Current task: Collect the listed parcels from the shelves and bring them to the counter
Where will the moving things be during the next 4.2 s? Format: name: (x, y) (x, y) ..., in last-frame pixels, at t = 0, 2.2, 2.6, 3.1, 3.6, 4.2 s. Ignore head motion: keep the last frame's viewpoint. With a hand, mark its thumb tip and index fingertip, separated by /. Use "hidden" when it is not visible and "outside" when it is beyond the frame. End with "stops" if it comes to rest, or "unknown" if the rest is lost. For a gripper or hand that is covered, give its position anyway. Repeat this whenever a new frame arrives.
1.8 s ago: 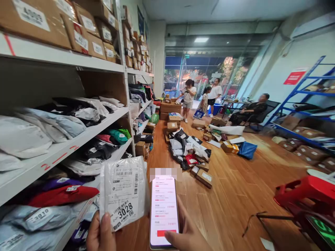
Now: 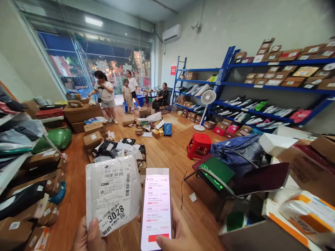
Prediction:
white flat mailer labelled 3028: hidden (332, 199) (321, 209) (321, 209) (321, 209) hidden
smartphone: (157, 211) hidden outside (324, 192) (199, 164) (133, 160)

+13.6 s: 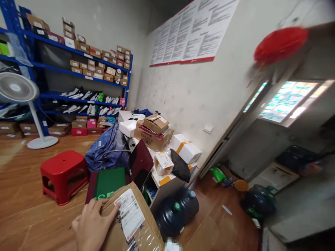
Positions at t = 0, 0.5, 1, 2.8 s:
smartphone: hidden hidden (125, 174) (172, 158)
taped brown cardboard box: (128, 223) (113, 198) (116, 186) (112, 181)
left hand: (116, 201)/(109, 202) (109, 168)/(102, 174) (118, 161)/(114, 160) unknown

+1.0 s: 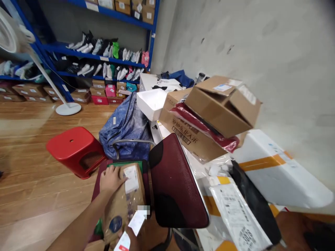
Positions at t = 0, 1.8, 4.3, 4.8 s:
white flat mailer labelled 3028: (238, 216) hidden hidden (52, 241)
smartphone: (131, 231) outside (155, 214) (156, 217)
taped brown cardboard box: (125, 202) (122, 187) stops
right hand: (127, 223)/(124, 226) outside (144, 221)/(154, 215) (147, 219)/(153, 215)

